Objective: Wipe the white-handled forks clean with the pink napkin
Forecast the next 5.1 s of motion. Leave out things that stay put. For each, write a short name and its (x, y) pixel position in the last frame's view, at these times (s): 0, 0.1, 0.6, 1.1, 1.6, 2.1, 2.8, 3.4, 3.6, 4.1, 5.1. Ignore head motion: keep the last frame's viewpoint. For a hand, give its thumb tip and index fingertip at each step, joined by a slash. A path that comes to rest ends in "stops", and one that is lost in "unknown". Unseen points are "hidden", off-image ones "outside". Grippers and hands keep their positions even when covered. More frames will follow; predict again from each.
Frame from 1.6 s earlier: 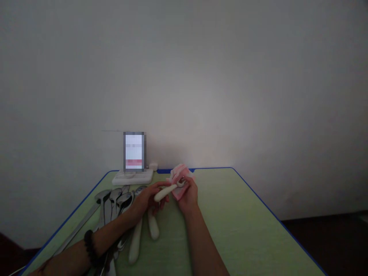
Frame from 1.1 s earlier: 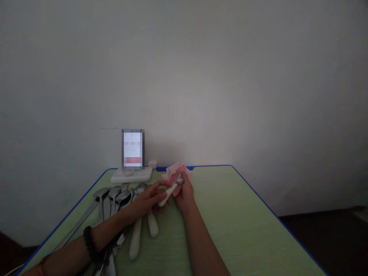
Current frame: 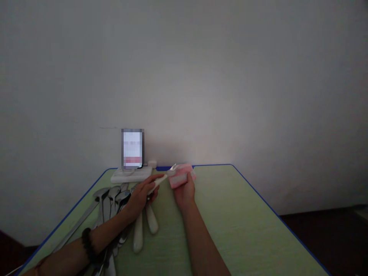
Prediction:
white-handled fork: (162, 179) (164, 180) (166, 183) (164, 180) (164, 180) (164, 180) (166, 183) (168, 185) (171, 188) (170, 185) (171, 183)
pink napkin: (182, 175) (180, 174) (178, 172) (180, 174) (179, 174) (179, 175) (179, 173) (175, 172) (179, 173) (174, 174) (183, 174)
left hand: (156, 182)/(162, 174) (158, 182)/(164, 177) (166, 187)/(169, 185) (163, 184)/(167, 185) (164, 184)/(165, 189) (165, 186)/(167, 184) (166, 186)/(169, 187) (168, 191)/(171, 183) (170, 197)/(174, 187) (170, 196)/(175, 189) (166, 191)/(171, 186)
right hand: (186, 170)/(180, 167) (182, 170)/(179, 167) (179, 170)/(178, 168) (178, 172)/(180, 165) (176, 175)/(177, 170) (176, 173)/(177, 168) (179, 171)/(178, 170) (179, 169)/(175, 173) (178, 171)/(177, 175) (174, 171)/(171, 172) (201, 172)/(186, 167)

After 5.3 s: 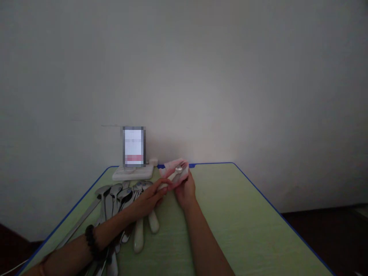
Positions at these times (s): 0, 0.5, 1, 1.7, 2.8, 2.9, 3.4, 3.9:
white-handled fork: (172, 177) (173, 179) (168, 182) (169, 183) (170, 188) stops
left hand: (168, 187)/(172, 184) (168, 186)/(171, 183) (169, 191)/(172, 188) (169, 192)/(172, 179) (171, 195)/(173, 175) (171, 195)/(175, 177) (172, 195)/(174, 177) (170, 191)/(171, 173)
right hand: (186, 166)/(179, 165) (189, 172)/(187, 168) (177, 170)/(176, 167) (181, 169)/(180, 170) (180, 166)/(172, 166) (181, 166)/(173, 165) (181, 165)/(172, 165) (181, 167)/(177, 167)

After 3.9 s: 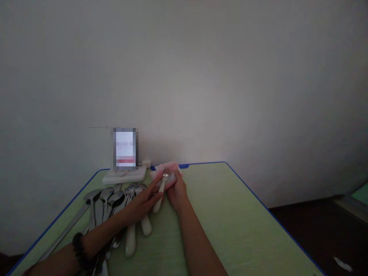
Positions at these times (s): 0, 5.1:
left hand: (162, 192)/(164, 174) (165, 204)/(164, 175)

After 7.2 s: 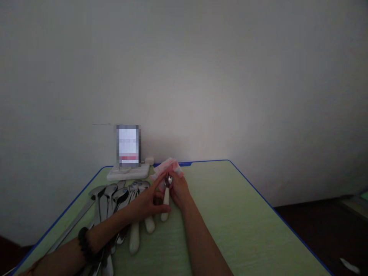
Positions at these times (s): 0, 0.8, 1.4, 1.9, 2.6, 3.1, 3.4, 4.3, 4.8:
white-handled fork: (167, 195) (167, 195) (167, 193) (165, 178) (163, 180) (163, 180) (166, 181) (165, 187) (163, 188)
pile of metal spoons: (106, 212) (106, 212) (106, 212) (106, 212) (106, 212) (106, 212) (106, 212) (95, 238) (90, 243)
left hand: (169, 209)/(166, 174) (169, 207)/(166, 174) (169, 205)/(166, 174) (164, 184)/(164, 171) (164, 183)/(167, 172) (164, 183)/(168, 173) (166, 185)/(171, 175) (121, 192)/(100, 186) (117, 197)/(106, 185)
right hand: (169, 170)/(169, 170) (174, 165)/(169, 167) (170, 171)/(171, 170) (190, 164)/(173, 161) (173, 164)/(168, 164) (170, 166)/(168, 168) (177, 162)/(170, 166) (175, 164)/(172, 166) (171, 164)/(168, 166)

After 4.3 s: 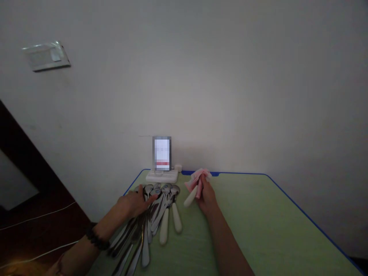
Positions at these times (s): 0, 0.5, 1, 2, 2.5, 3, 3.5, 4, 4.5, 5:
white-handled fork: (193, 195) (191, 195) (193, 196) (195, 188) stops
pile of metal spoons: (140, 226) (138, 228) (150, 204) stops
left hand: (157, 193)/(142, 185) (154, 197)/(146, 185) (191, 186)/(189, 191) (194, 190)/(193, 197) (194, 188)/(192, 197) (194, 190)/(191, 200) (195, 191)/(194, 200) (195, 190)/(193, 199) (195, 190)/(196, 197) (195, 190)/(196, 182)
right hand: (201, 173)/(199, 175) (198, 173)/(195, 175) (201, 174)/(198, 176) (203, 174)/(199, 175) (208, 176)/(203, 174) (218, 176)/(204, 174) (213, 176)/(204, 173) (214, 177)/(206, 173) (212, 176)/(205, 172) (209, 175)/(203, 172)

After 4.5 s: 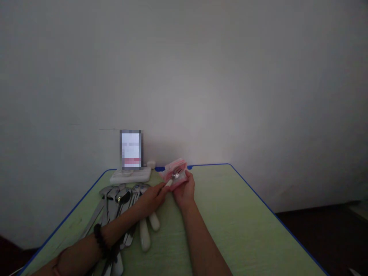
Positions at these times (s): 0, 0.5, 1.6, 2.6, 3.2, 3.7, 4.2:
left hand: (170, 186)/(170, 193) (169, 185)/(171, 177) unknown
right hand: (186, 170)/(179, 167) (183, 169)/(178, 167) (178, 169)/(173, 167) (177, 172)/(174, 170) (181, 170)/(176, 168) (178, 172)/(176, 170) (182, 169)/(176, 169)

